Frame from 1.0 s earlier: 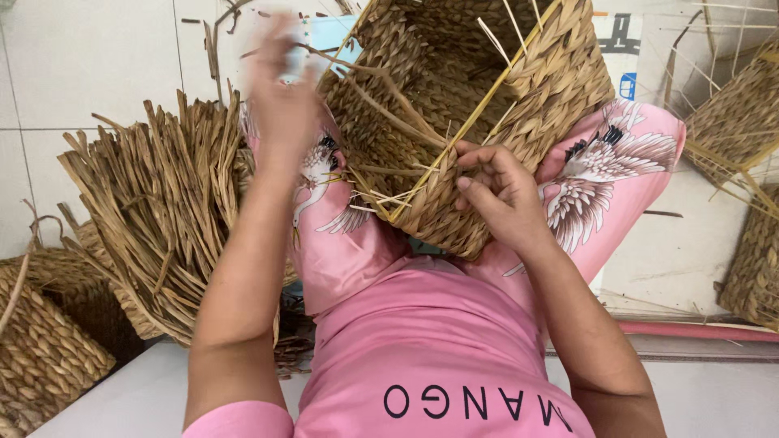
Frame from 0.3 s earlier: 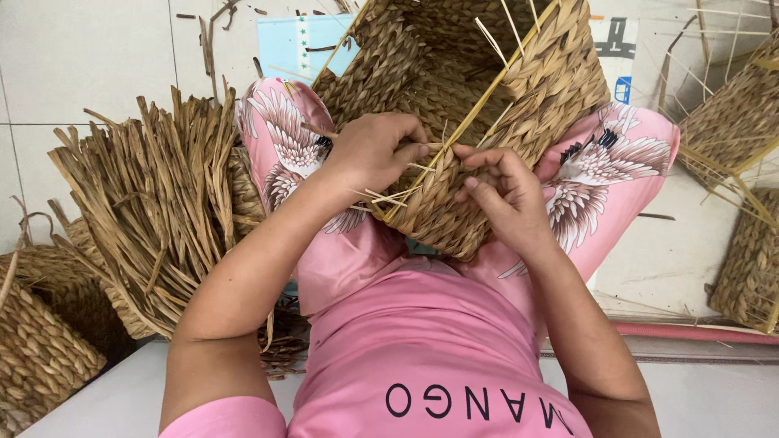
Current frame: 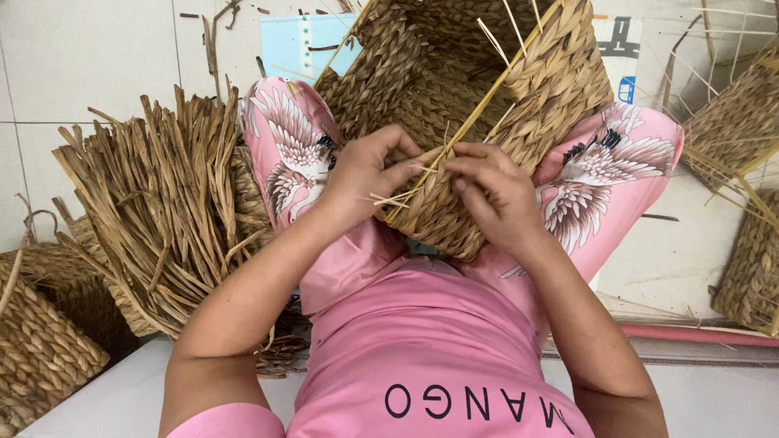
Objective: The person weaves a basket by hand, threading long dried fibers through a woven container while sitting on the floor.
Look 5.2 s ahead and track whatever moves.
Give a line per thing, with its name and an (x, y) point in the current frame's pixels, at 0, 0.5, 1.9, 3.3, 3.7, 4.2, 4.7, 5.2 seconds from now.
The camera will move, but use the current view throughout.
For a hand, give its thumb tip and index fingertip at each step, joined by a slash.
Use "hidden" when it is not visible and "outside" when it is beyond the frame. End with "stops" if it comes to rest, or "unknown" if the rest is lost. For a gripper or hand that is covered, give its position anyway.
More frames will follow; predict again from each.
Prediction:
long dried brown fiber strand: hidden hidden hidden (536, 147) (605, 160) (578, 148) (500, 286) (532, 264)
left hand: (419, 169)/(414, 163) (421, 183)/(423, 178) (413, 132)/(418, 120) (390, 209)/(404, 183) (429, 217)/(418, 169) (426, 171)/(414, 164) (425, 179)/(416, 181) (423, 194)/(431, 185)
right hand: (461, 183)/(448, 166) (448, 198)/(434, 186) (430, 177)/(428, 169) (618, 104)/(573, 130) outside/(736, 127) (457, 131)/(458, 131) (444, 197)/(438, 186) (443, 199)/(440, 190)

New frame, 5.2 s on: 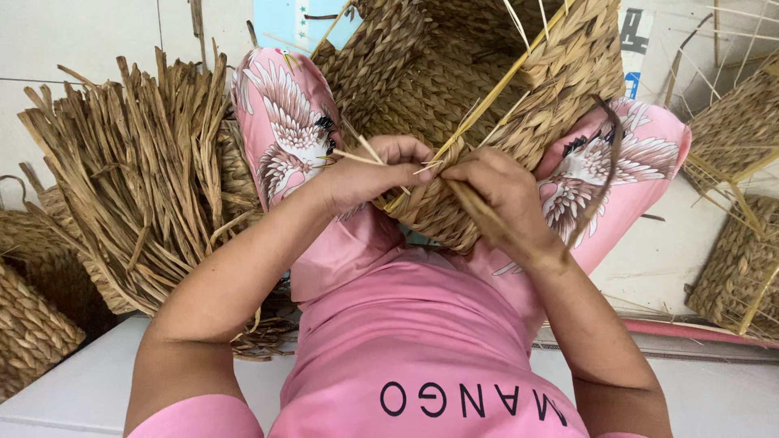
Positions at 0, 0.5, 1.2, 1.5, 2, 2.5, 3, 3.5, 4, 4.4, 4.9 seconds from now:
long dried brown fiber strand: (536, 258) (515, 262) (503, 291) (522, 265) (510, 275) (501, 263) (532, 260) (500, 307) (506, 311) (480, 321) (411, 157)
left hand: (427, 180)/(435, 172) (436, 168)/(446, 167) (437, 179)/(444, 177) (430, 174)/(435, 161) (430, 183)/(437, 170) (431, 186)/(443, 174) (431, 188)/(442, 174) (420, 176)/(426, 165) (418, 167)/(430, 161) (416, 166)/(420, 156) (384, 145)/(391, 132)
right hand: (448, 187)/(446, 178) (449, 172)/(460, 172) (442, 215)/(455, 181) (448, 202)/(458, 188) (440, 199)/(452, 187) (446, 199)/(453, 185) (452, 211)/(456, 203) (449, 256)/(461, 247) (465, 222)/(437, 186) (440, 204)/(443, 195) (436, 197)/(450, 193)

